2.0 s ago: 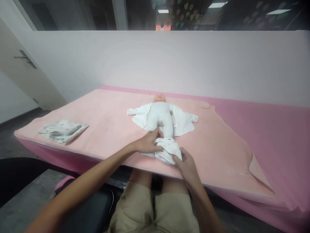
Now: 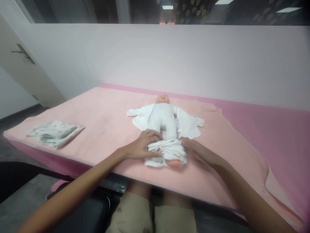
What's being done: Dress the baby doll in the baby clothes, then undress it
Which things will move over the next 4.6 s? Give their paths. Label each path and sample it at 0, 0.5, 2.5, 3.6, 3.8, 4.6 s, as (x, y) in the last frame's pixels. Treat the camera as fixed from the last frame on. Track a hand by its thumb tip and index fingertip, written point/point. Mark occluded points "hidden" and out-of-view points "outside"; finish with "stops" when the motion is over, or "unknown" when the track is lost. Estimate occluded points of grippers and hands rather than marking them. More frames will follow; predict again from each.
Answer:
white printed baby pants: (166, 152) (165, 146) (164, 135) stops
left hand: (164, 154)/(164, 146) (154, 126)/(150, 133) (156, 109)/(157, 113) (158, 105)/(155, 110) (154, 103)/(153, 108) (156, 104)/(157, 111)
right hand: (181, 142)/(179, 146) (177, 131)/(177, 134) unknown

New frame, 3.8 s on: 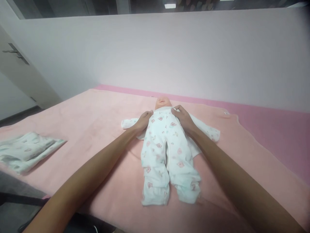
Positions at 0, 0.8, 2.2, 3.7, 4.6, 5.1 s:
left hand: (155, 110)/(154, 117) (157, 113)/(158, 120) (158, 115)/(155, 118) (152, 125)/(153, 123) (155, 114)/(153, 112) (142, 203)/(142, 191)
right hand: (170, 109)/(175, 114) (177, 116)/(173, 119) (171, 114)/(178, 119) (180, 131)/(179, 129) (183, 115)/(183, 112) (166, 202)/(169, 207)

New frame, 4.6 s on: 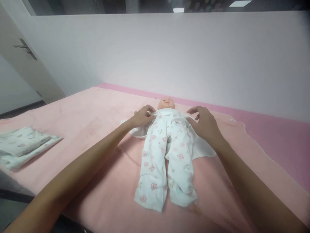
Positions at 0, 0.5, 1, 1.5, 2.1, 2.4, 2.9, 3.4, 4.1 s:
white printed baby pants: (168, 154) (168, 160) (169, 178) (172, 165) (172, 178) (168, 180) (168, 175) (177, 153) (168, 178)
left hand: (156, 116)/(155, 113) (135, 216)/(136, 201) outside (173, 216)/(176, 218) outside (145, 186)/(140, 175) (153, 173)/(156, 172) (135, 151)/(143, 155) (167, 228)/(160, 167)
right hand: (187, 120)/(187, 116) (162, 217)/(165, 224) outside/(200, 227) (199, 224)/(206, 222) outside (220, 202)/(215, 200) (189, 184)/(175, 178) (206, 159)/(196, 154) (171, 195)/(160, 181)

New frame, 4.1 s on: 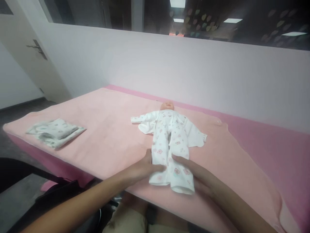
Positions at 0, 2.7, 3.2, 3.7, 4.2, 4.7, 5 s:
white printed baby pants: (170, 149) (173, 153) (176, 151) (174, 152) (170, 152) (170, 153) (172, 156)
right hand: (172, 155)/(165, 154) (167, 151)/(162, 157) (169, 152)/(163, 153) (168, 154)/(163, 156) (165, 156)/(161, 159) (173, 165)/(167, 166) (199, 163)/(194, 171)

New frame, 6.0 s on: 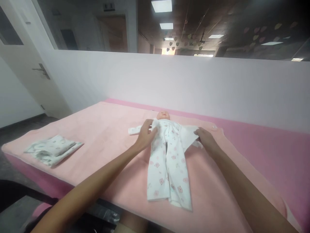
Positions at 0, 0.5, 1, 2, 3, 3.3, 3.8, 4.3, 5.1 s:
left hand: (156, 129)/(157, 127) (152, 148)/(154, 141) (149, 150)/(145, 153) (163, 144)/(162, 145) (167, 131)/(167, 131) (167, 130)/(165, 132) (166, 130)/(166, 132) (167, 129)/(166, 133) (169, 130)/(167, 133)
right hand: (193, 132)/(193, 136) (181, 152)/(182, 145) (181, 157)/(187, 160) (172, 142)/(176, 145) (170, 131)/(171, 132) (169, 132)/(171, 132) (170, 130)/(170, 131) (168, 131)/(168, 131) (167, 131)/(169, 133)

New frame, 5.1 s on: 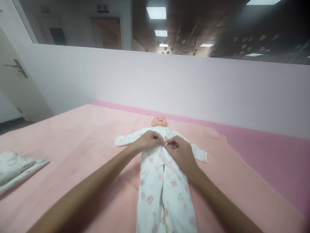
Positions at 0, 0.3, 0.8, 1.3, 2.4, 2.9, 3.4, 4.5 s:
left hand: (168, 143)/(164, 145) (165, 143)/(163, 145) (163, 141)/(161, 139) (164, 134)/(159, 137) (164, 134)/(156, 136) (165, 134)/(157, 137) (167, 132)/(160, 136) unknown
right hand: (165, 144)/(167, 146) (166, 143)/(168, 146) (167, 140)/(169, 140) (167, 135)/(167, 136) (167, 132)/(167, 134) (168, 135)/(168, 131) (168, 133)/(166, 128) (166, 133)/(164, 126)

